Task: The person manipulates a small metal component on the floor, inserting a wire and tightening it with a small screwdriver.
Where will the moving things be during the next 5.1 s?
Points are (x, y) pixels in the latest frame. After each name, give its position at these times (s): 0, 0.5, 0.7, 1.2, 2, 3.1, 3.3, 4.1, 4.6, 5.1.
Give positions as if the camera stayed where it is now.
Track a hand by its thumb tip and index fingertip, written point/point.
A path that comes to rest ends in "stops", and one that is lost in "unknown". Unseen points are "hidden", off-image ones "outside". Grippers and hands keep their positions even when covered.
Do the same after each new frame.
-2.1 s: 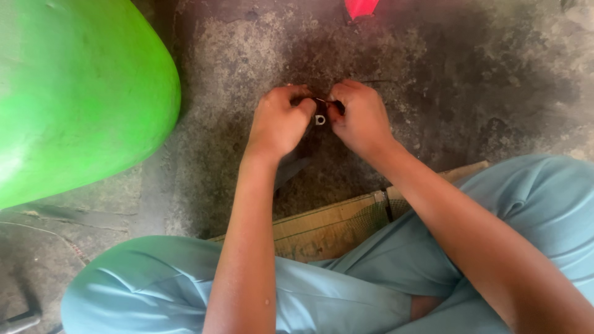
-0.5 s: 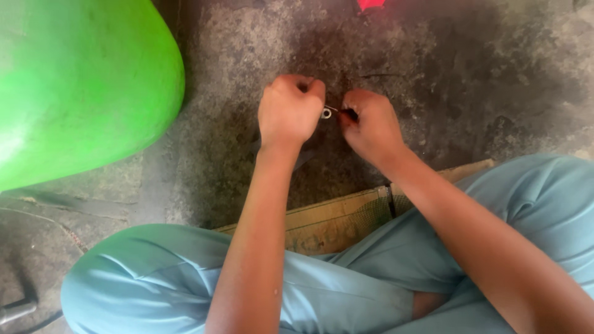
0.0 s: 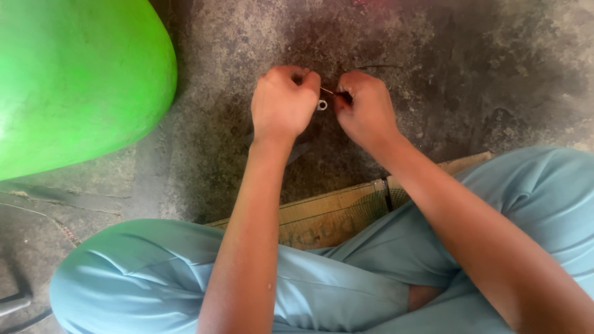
small screwdriver: (334, 94) (335, 94) (335, 94) (335, 90) (332, 86) (332, 97) (330, 96) (318, 100) (323, 99) (325, 101)
left hand: (310, 75)/(306, 79) (312, 75)/(308, 78) (311, 77)/(307, 79) (313, 78)/(309, 84) (317, 78)/(311, 86) (292, 82)/(304, 70) (294, 81)/(307, 76) (296, 78)/(295, 63) (299, 78)/(298, 65) (295, 72)/(294, 64)
right hand: (343, 100)/(344, 96) (343, 99)/(344, 94) (341, 99)/(342, 94) (344, 96)/(347, 94) (338, 95)/(339, 89) (346, 101)/(335, 95) (344, 101)/(334, 95) (343, 114)/(333, 109) (344, 105)/(332, 99) (345, 118)/(332, 104)

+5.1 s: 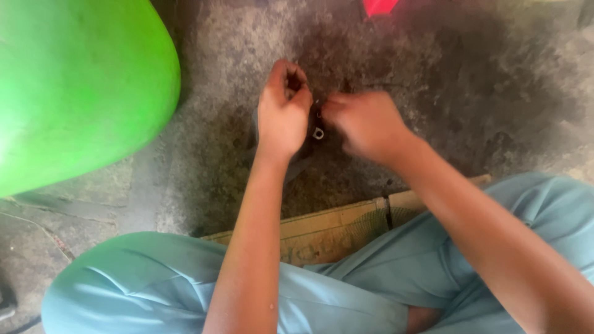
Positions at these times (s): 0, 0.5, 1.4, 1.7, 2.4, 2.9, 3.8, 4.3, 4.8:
dark metal component with silver eyelet: (315, 117) (315, 115) (312, 110) (312, 109) (313, 130) (313, 127) (311, 133) (307, 138) (306, 136)
small screwdriver: (329, 118) (331, 120) (327, 114) (328, 117) (330, 122) hidden hidden (343, 128) (337, 127)
right hand: (349, 137)/(336, 122) (349, 125)/(340, 119) (344, 129)/(335, 117) (346, 138)/(333, 122) (348, 132)/(339, 126) (345, 152)/(332, 133) (355, 128)/(347, 124) (347, 132)/(344, 126) (342, 135)/(338, 128)

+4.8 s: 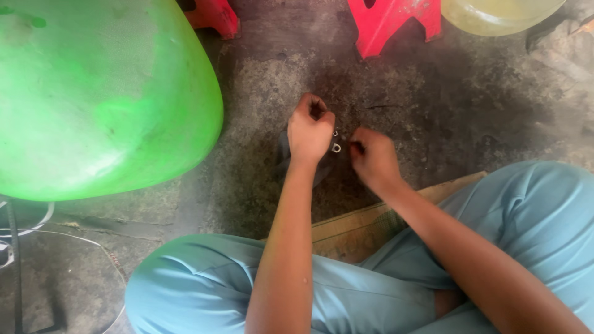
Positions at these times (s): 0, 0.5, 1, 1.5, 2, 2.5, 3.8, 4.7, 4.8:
dark metal component with silver eyelet: (334, 136) (337, 137) (338, 136) (326, 143) (311, 153) (311, 153) (340, 131) (332, 126) (329, 128)
small screwdriver: (351, 142) (348, 144) (395, 115) (411, 102) (364, 130) (336, 147) (347, 120) (349, 135) (349, 132)
left hand: (326, 116)/(322, 112) (326, 115)/(323, 109) (318, 98)/(326, 118) (346, 120)/(341, 128) (257, 132)/(248, 128) (259, 135)/(251, 132) (319, 153)/(319, 120) (315, 143)/(315, 100) (317, 145)/(308, 104)
right hand: (355, 148)/(352, 143) (353, 151)/(350, 146) (398, 122)/(397, 119) (411, 106)/(413, 103) (367, 145)/(367, 138) (337, 154)/(337, 143) (358, 129)/(345, 117) (356, 139)/(351, 133) (356, 136)/(351, 130)

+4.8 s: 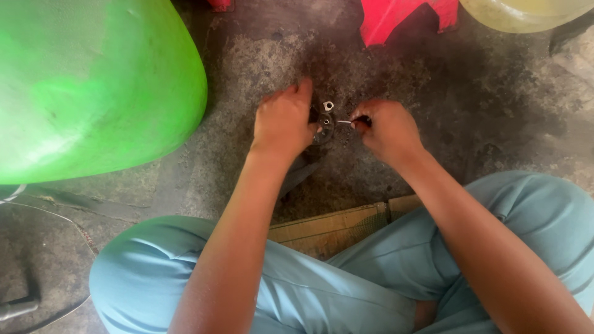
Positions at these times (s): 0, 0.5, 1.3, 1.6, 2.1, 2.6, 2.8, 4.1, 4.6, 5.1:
dark metal component with silver eyelet: (320, 119) (319, 121) (320, 121) (322, 123) (316, 127) (324, 126) (340, 123) (358, 123) (345, 115) (337, 117)
small screwdriver: (351, 122) (339, 137) (331, 144) (327, 143) (327, 139) (329, 138) (328, 139) (326, 138) (335, 130) (331, 134)
left hand: (314, 134)/(307, 87) (303, 129)/(320, 92) (306, 127)/(320, 91) (303, 129)/(322, 99) (312, 129)/(320, 98) (309, 128)/(323, 100) (315, 125)/(324, 101) (309, 129)/(322, 99) (309, 132)/(309, 96) (309, 129)/(310, 94)
right hand: (358, 127)/(352, 120) (351, 139)/(345, 137) (343, 153)/(336, 147) (340, 150)/(333, 143) (344, 144)/(333, 138) (347, 143)/(336, 139) (346, 150)/(331, 135) (338, 154)/(327, 131) (347, 135)/(339, 125) (345, 140)/(338, 133)

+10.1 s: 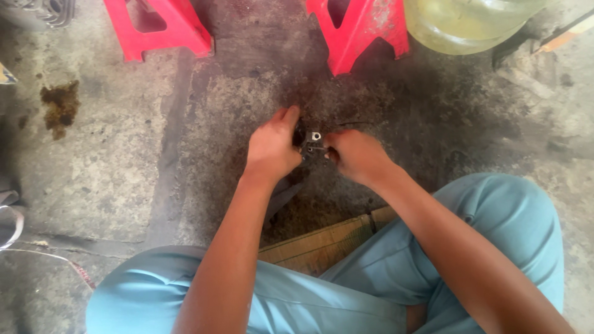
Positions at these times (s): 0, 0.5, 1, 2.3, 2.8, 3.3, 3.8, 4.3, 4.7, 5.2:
right hand: (334, 156)/(327, 150) (334, 147)/(332, 149) (333, 157)/(332, 158) (333, 157)/(335, 158) (331, 159)/(335, 162) (332, 159)/(335, 161) (333, 158)/(336, 161) (337, 155)/(336, 155) stops

